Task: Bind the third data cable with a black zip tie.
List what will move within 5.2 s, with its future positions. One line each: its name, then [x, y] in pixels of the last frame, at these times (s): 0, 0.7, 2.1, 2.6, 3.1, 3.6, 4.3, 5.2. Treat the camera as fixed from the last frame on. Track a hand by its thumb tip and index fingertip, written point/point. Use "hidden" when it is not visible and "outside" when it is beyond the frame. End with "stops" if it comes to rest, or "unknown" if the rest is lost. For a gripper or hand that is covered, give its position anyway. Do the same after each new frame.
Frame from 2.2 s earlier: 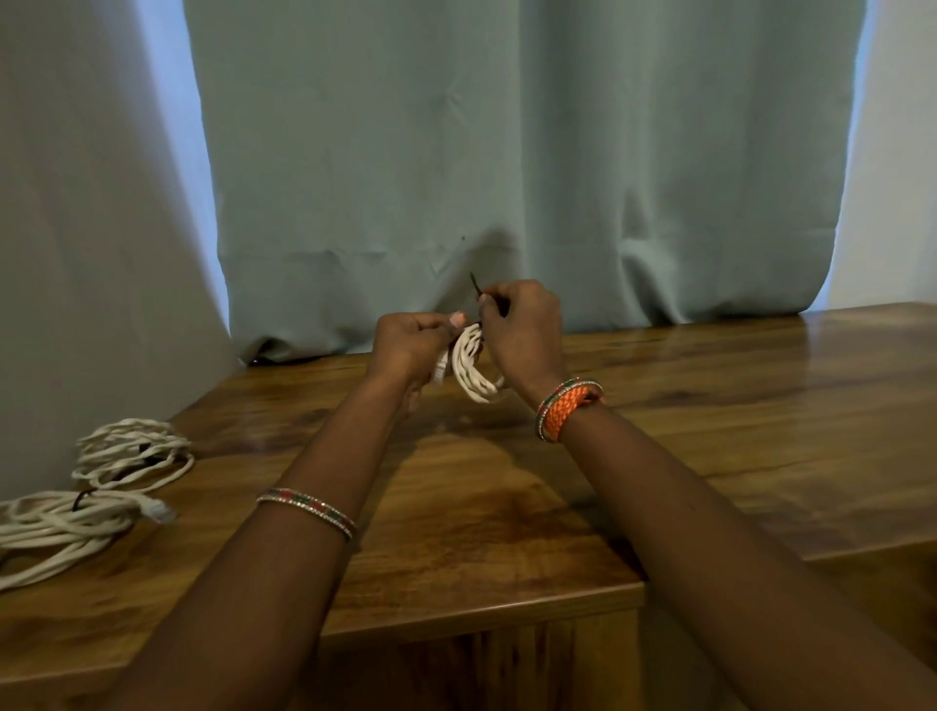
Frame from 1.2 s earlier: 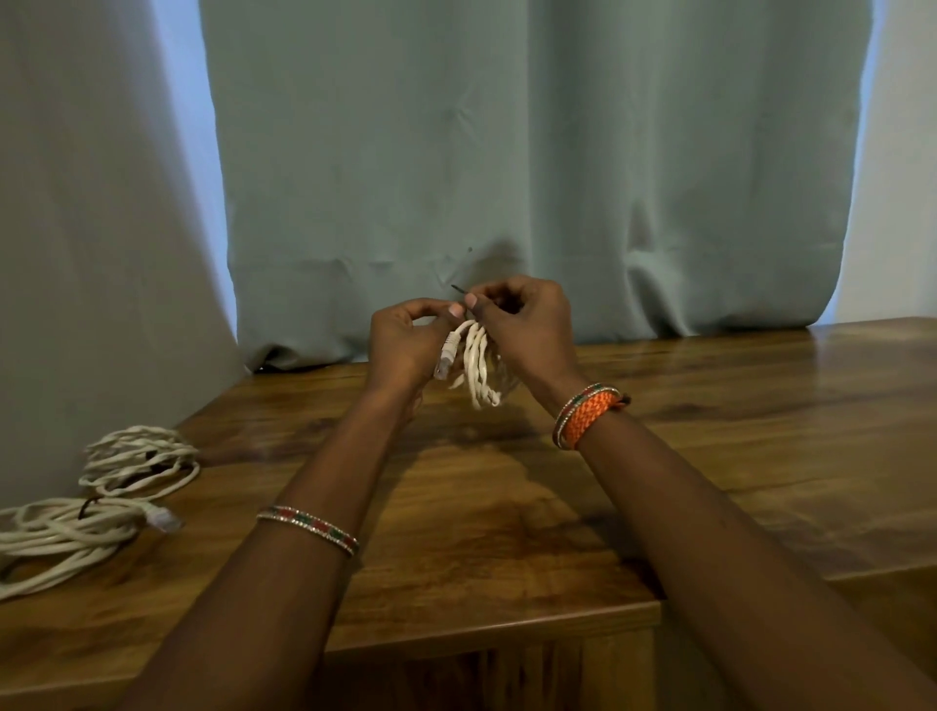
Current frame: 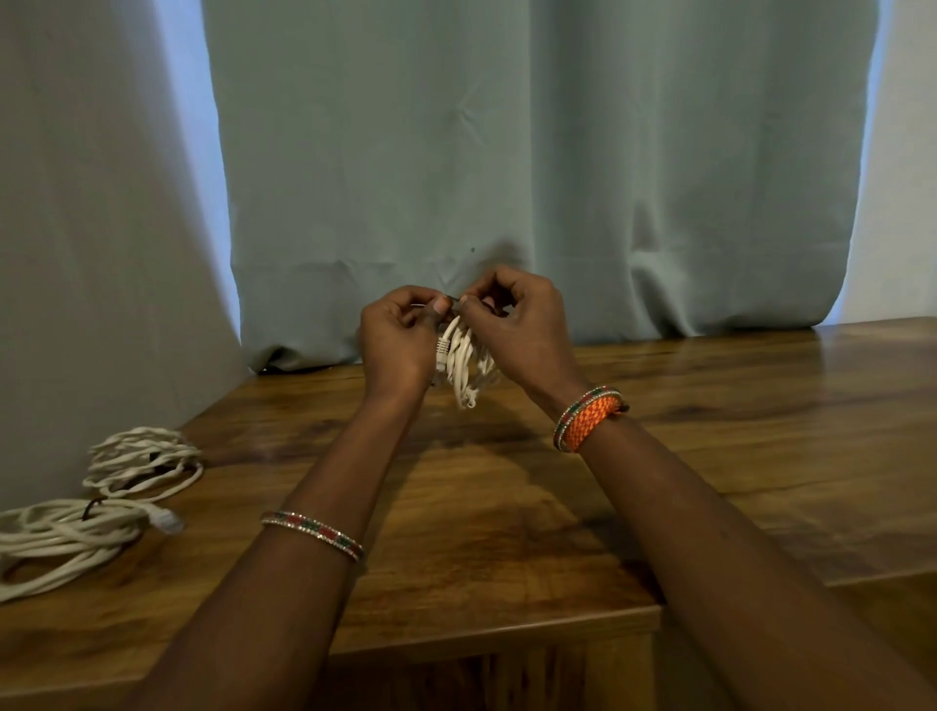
coiled white data cable: [463, 361] [464, 366] [451, 396] [469, 411] [448, 344] [471, 308] [452, 390] [445, 343]
black zip tie: [454, 301] [457, 307] [441, 332] [459, 369] hidden hidden [485, 312] [483, 318]
left hand: [439, 299]/[450, 302] [444, 297]/[457, 300] [427, 286]/[433, 294] [460, 319]/[459, 312] [444, 300]/[455, 307] [426, 290]/[439, 303] [465, 342]/[477, 348] [479, 354]/[467, 331]
right hand: [464, 298]/[466, 308] [464, 301]/[471, 314] [438, 343]/[436, 346] [458, 354]/[459, 370] [457, 325]/[458, 322] [439, 328]/[439, 321] [461, 338]/[463, 346] [495, 297]/[493, 282]

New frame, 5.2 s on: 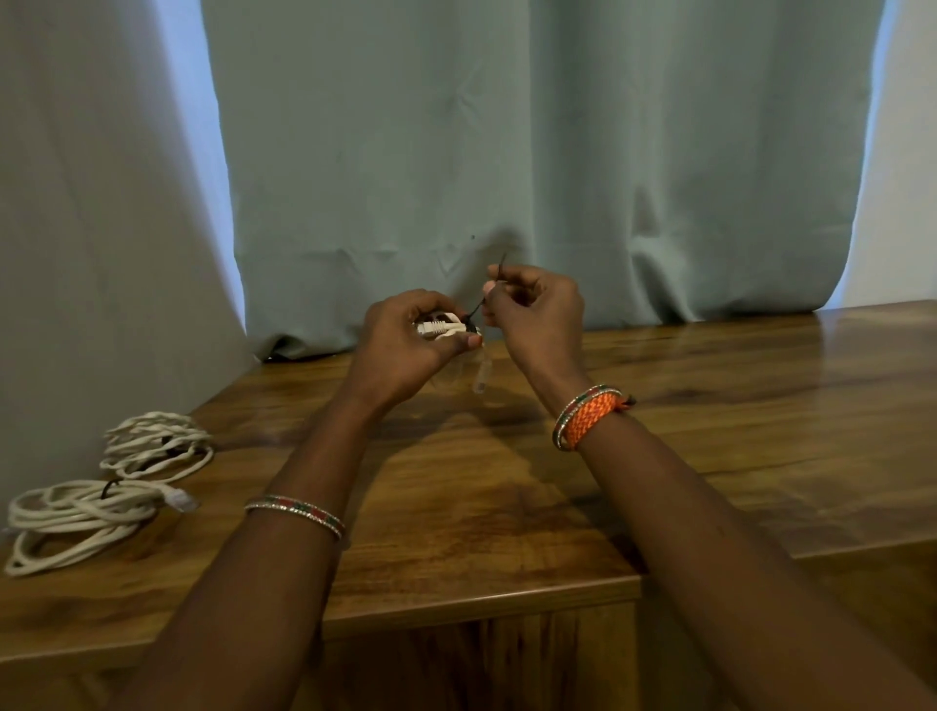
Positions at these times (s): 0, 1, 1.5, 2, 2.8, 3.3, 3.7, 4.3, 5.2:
coiled white data cable: [445, 328] [441, 332] [441, 334] [444, 335] [452, 337] [459, 332] [459, 334] [461, 337] [468, 342]
black zip tie: [482, 303] [466, 322] [463, 321] [466, 322] [474, 330] [479, 324] [479, 326] [479, 331] [484, 336]
right hand: [493, 282]/[491, 268] [476, 304]/[466, 312] [469, 305]/[464, 315] [474, 308]/[468, 317] [484, 309]/[472, 317] [498, 307]/[485, 315] [500, 308]/[488, 316] [501, 312]/[491, 319] [490, 321]/[484, 321]

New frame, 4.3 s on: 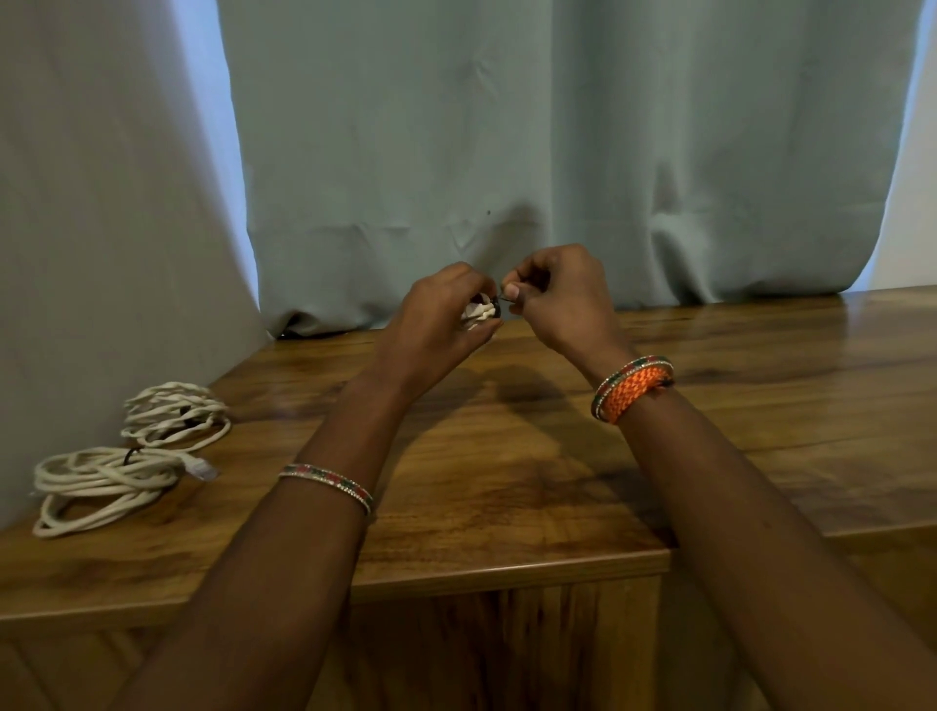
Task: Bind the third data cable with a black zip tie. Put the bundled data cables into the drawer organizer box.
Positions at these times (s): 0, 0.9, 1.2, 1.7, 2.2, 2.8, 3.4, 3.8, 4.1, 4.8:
coiled white data cable: [479, 311] [487, 316] [474, 303] [381, 339] [217, 380] [243, 377] stops
black zip tie: [498, 305] [503, 310] [458, 310] [388, 309] hidden hidden hidden hidden hidden hidden
coiled white data cable: [108, 484] [108, 484] [108, 484] [108, 484] [108, 484] [158, 472] [385, 383] outside outside outside
coiled white data cable: [176, 415] [176, 415] [176, 415] [176, 415] [176, 415] [164, 427] [443, 379] outside outside outside
left hand: [497, 322]/[491, 298] [503, 321]/[494, 305] [501, 305]/[489, 292] [308, 265]/[309, 260] [101, 405]/[103, 419] [112, 517]/[115, 504] [304, 428]/[340, 404] outside outside outside
right hand: [521, 285]/[511, 293] [509, 295]/[503, 295] [493, 286]/[488, 277] [387, 336]/[404, 341] [229, 358]/[266, 353] [210, 445]/[175, 429] [480, 380]/[452, 367] outside outside outside

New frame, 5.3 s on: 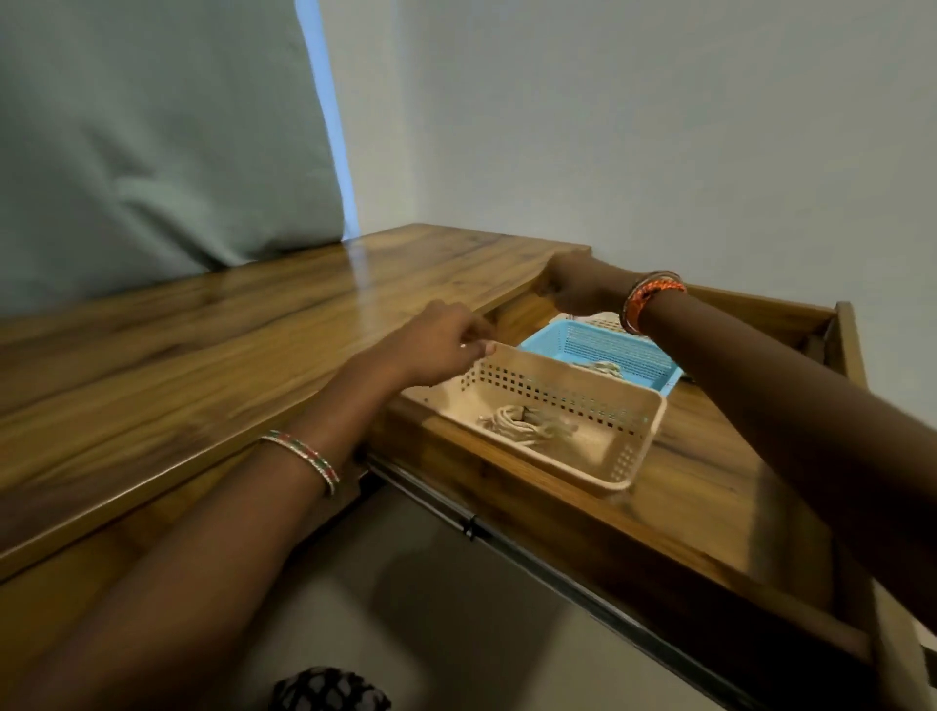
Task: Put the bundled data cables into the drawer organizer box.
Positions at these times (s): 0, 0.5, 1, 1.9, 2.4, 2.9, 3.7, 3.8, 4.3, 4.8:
coiled white data cable: outside outside outside [74, 211] [596, 260] [622, 316] [598, 248] [598, 248] [598, 248] hidden
black zip tie: hidden hidden hidden [107, 203] [603, 231] [626, 296] [607, 238] [607, 238] [607, 238] hidden
wooden drawer: [651, 440] [651, 440] [651, 440] [651, 440] [651, 440] [651, 440] [612, 384] [612, 378] [562, 357] [496, 335]
left hand: [491, 340]/[495, 336] outside outside outside/[26, 208] [462, 268]/[483, 240] [528, 263]/[535, 249] [556, 306]/[579, 292] [535, 305]/[556, 290] [457, 308]/[472, 302] [433, 306]/[467, 293]
right hand: [558, 294]/[542, 297] outside outside [112, 209]/[85, 218] [619, 280]/[615, 298] [643, 338]/[658, 353] [845, 430]/[863, 447] [847, 422]/[847, 443] [690, 381]/[698, 396] [546, 328]/[532, 338]

